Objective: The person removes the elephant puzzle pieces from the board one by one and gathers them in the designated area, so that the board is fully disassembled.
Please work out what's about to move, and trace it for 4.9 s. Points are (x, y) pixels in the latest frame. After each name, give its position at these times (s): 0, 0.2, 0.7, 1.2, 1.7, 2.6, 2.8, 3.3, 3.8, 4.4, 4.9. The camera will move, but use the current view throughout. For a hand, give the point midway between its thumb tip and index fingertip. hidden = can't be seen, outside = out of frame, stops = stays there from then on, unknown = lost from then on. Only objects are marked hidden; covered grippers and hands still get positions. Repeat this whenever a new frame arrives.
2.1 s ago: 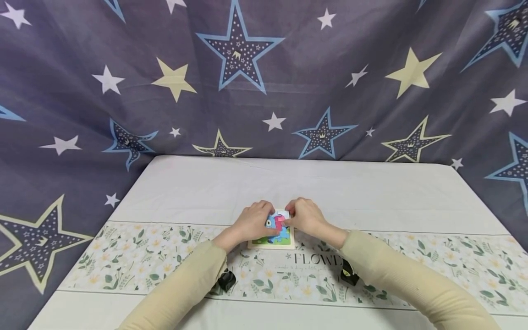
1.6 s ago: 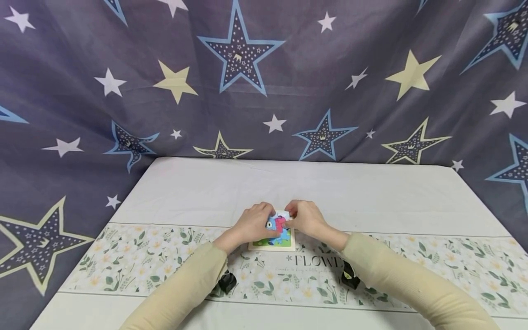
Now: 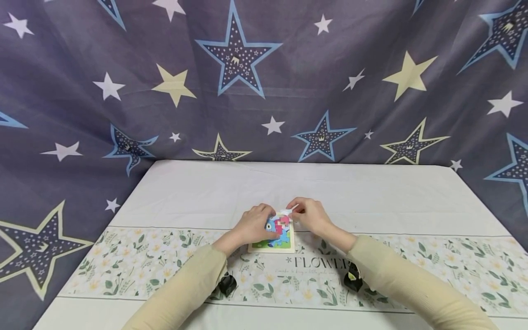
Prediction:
white and pink corner puzzle piece: (285, 216) (288, 214) (298, 207) (308, 203) (315, 200) stops
right hand: (283, 212) (285, 209) (296, 203) (305, 198) (313, 195) stops

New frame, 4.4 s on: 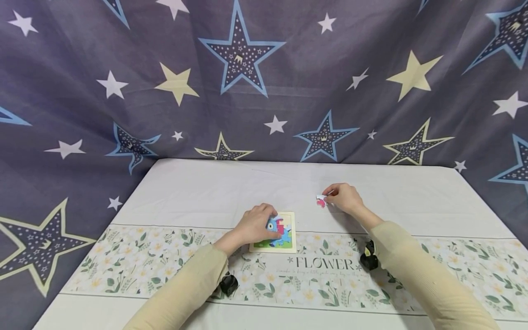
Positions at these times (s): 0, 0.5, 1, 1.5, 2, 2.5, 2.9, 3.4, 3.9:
right hand: (319, 196) (319, 197) (319, 197) (309, 201) (298, 208) (287, 219) (282, 225) (279, 229) (278, 230)

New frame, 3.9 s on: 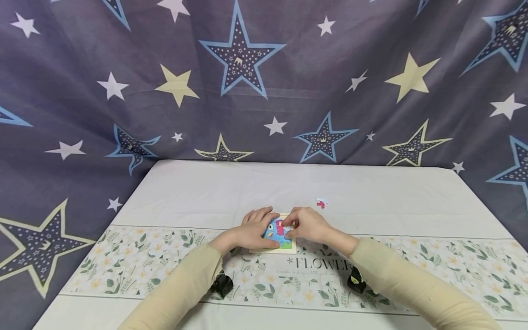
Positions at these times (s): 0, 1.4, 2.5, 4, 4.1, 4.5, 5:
pink and blue edge puzzle piece: (284, 231) (285, 229) (284, 229) (312, 215) (315, 215) (323, 215) (323, 217)
right hand: (278, 231) (279, 231) (280, 227) (309, 210) (311, 210) (318, 212) (319, 213)

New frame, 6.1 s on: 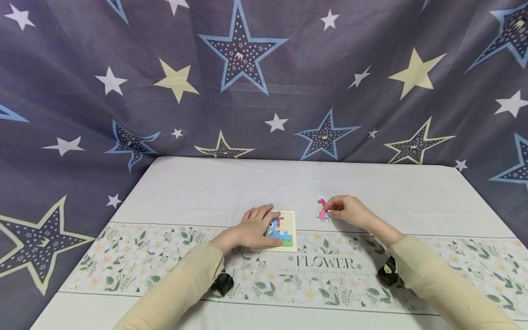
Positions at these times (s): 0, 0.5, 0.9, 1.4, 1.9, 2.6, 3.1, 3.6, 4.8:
right hand: (320, 212) (319, 212) (320, 212) (320, 211) (308, 213) (286, 226) (279, 235) stops

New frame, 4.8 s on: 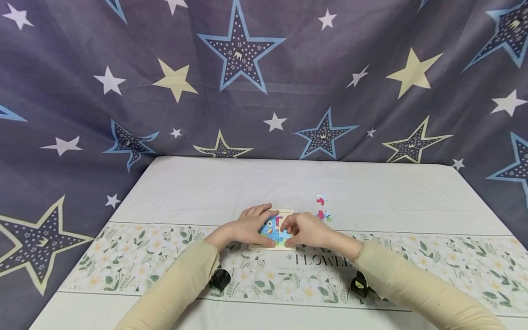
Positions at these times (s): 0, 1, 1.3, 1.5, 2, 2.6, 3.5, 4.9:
blue and green corner puzzle piece: (284, 238) (284, 237) (285, 236) (289, 234) (302, 230) (317, 231) (329, 234) (329, 234)
right hand: (277, 238) (279, 236) (280, 233) (282, 230) (295, 226) (309, 227) (320, 229) (322, 229)

